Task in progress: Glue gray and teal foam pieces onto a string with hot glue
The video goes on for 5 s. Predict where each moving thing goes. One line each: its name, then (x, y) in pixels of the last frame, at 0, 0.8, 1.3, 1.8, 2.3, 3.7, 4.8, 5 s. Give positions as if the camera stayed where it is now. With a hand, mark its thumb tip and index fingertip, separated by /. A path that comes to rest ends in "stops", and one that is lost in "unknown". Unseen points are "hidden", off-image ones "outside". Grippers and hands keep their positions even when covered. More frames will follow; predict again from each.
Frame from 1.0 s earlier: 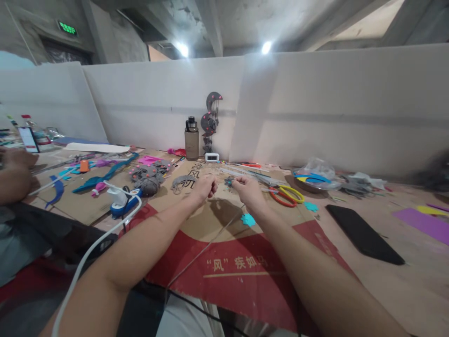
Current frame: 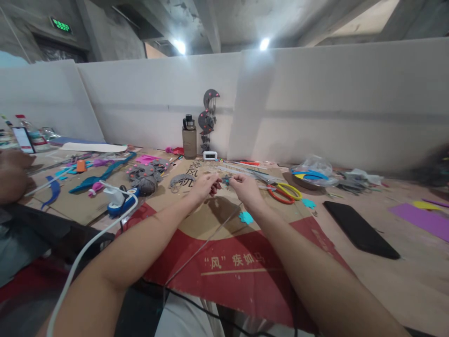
small gray and teal foam piece on a string: (226, 181) (225, 181) (222, 180) (226, 183) (222, 180) (205, 164) (209, 167) (209, 168)
blue hot glue gun: hidden hidden hidden hidden hidden (242, 185) (229, 167) (229, 167)
left hand: (220, 173)/(222, 182) (225, 181)/(224, 181) (222, 179)/(219, 182) (225, 181)/(226, 180) (220, 181)/(221, 182) (205, 164)/(203, 166) (209, 166)/(206, 170) (209, 167)/(207, 170)
right hand: (230, 180)/(230, 184) (228, 181)/(228, 184) (224, 179)/(225, 182) (228, 181)/(229, 184) (225, 181)/(227, 175) (245, 193)/(248, 194) (229, 181)/(226, 173) (227, 180)/(226, 172)

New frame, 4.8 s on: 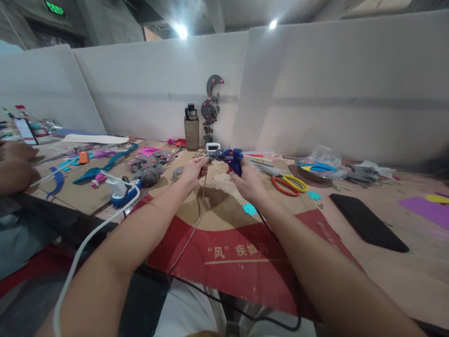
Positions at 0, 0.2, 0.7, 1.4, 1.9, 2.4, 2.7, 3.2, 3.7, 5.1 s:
small gray and teal foam piece on a string: (211, 157) (211, 158) (211, 159) (208, 157) (216, 161) (225, 165) (226, 165) (229, 165) stops
blue hot glue gun: (232, 157) (232, 158) (232, 158) (236, 157) (245, 171) (255, 177) (255, 177) hidden hidden hidden
left hand: (211, 157)/(209, 161) (212, 157)/(210, 161) (212, 157)/(210, 161) (210, 157)/(207, 159) (217, 161)/(213, 163) (223, 167)/(223, 166) (226, 168)/(224, 167) (230, 169)/(226, 167) stops
right hand: (232, 172)/(229, 164) (231, 171)/(229, 163) (231, 171)/(229, 161) (232, 170)/(231, 161) (245, 178)/(250, 179) (223, 170)/(231, 169) (229, 169)/(233, 169) (233, 166)/(234, 170) (233, 167)/(233, 171) (232, 168)/(231, 174)

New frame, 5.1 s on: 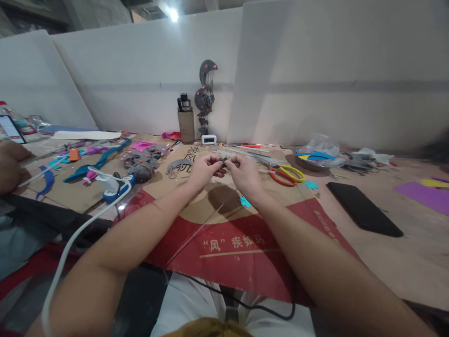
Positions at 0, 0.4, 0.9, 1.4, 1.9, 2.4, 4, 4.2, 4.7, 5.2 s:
small gray and teal foam piece on a string: (224, 161) (224, 161) (223, 162) (224, 165) (225, 166) (225, 163) (209, 149) (205, 146) (203, 148) (205, 150)
blue hot glue gun: hidden hidden hidden hidden hidden hidden (241, 152) (244, 140) (230, 148) (227, 150)
left hand: (224, 162)/(222, 162) (222, 163)/(221, 164) (224, 163)/(221, 164) (224, 165)/(224, 164) (224, 165)/(222, 168) (225, 165)/(224, 163) (208, 149)/(207, 151) (204, 146)/(202, 150) (204, 147)/(202, 151) (206, 149)/(205, 153)
right hand: (227, 160)/(226, 166) (225, 163)/(226, 167) (227, 161)/(229, 161) (228, 163)/(229, 167) (225, 165)/(226, 167) (227, 162)/(227, 168) (241, 166)/(241, 161) (238, 160)/(237, 148) (223, 162)/(224, 153) (224, 162)/(224, 152)

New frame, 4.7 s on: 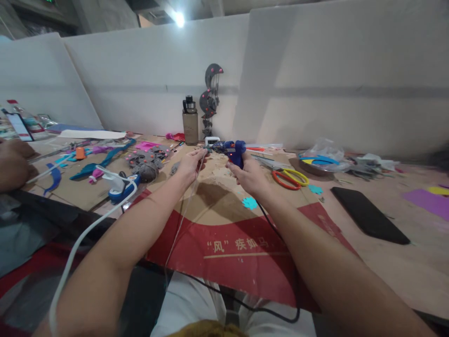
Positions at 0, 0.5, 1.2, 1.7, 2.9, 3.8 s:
small gray and teal foam piece on a string: (208, 150) (209, 151) (209, 151) (210, 151) (224, 156) (227, 158)
blue hot glue gun: (235, 150) (233, 152) (232, 152) (232, 152) (256, 170) (256, 170)
left hand: (208, 149)/(207, 153) (211, 150)/(209, 154) (210, 150)/(208, 153) (210, 150)/(209, 154) (222, 159)/(223, 158) (229, 160)/(225, 158)

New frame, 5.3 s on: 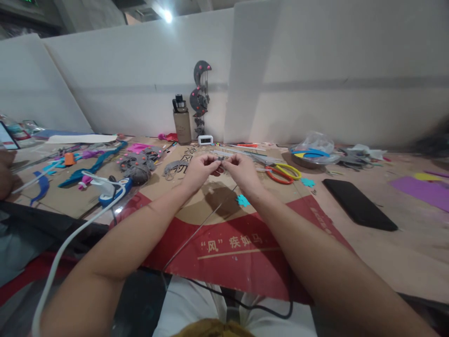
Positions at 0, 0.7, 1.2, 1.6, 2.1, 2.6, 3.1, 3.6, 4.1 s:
small gray and teal foam piece on a string: (221, 159) (220, 159) (221, 166) (217, 166) (203, 153) (207, 152) (202, 153) stops
blue hot glue gun: (247, 167) (247, 167) (247, 167) (247, 167) (247, 167) (240, 166) (231, 144) (225, 148) (225, 149)
left hand: (223, 162)/(222, 164) (221, 161)/(218, 163) (222, 166)/(221, 168) (217, 167)/(217, 169) (203, 152)/(201, 155) stops
right hand: (223, 162)/(227, 165) (223, 162)/(223, 164) (224, 165)/(224, 168) (223, 165)/(221, 160) (220, 162)/(217, 170) (242, 174)/(243, 173) (229, 160)/(229, 150) (226, 162)/(224, 152) (226, 163)/(225, 152)

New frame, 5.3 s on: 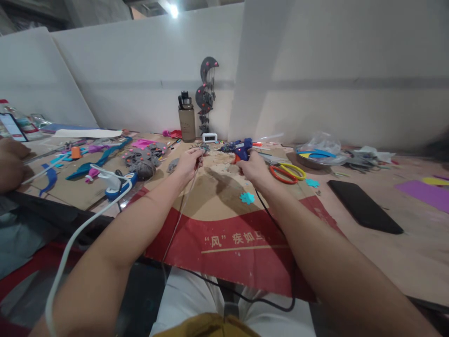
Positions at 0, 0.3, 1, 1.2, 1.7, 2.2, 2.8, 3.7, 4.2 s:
small gray and teal foam piece on a string: (206, 149) (211, 149) (222, 154) (224, 154) stops
blue hot glue gun: (239, 148) (241, 166) hidden hidden hidden hidden hidden hidden hidden
left hand: (207, 149)/(203, 153) (212, 151)/(210, 155) (223, 157)/(220, 158) (225, 158)/(223, 157) (226, 158)/(226, 158) stops
right hand: (239, 163)/(238, 155) (244, 167)/(252, 164) (225, 159)/(229, 161) (228, 157)/(229, 160) (229, 156)/(228, 162) (230, 154)/(225, 162) (231, 155)/(227, 164) (227, 157)/(227, 165) (229, 154)/(232, 158)

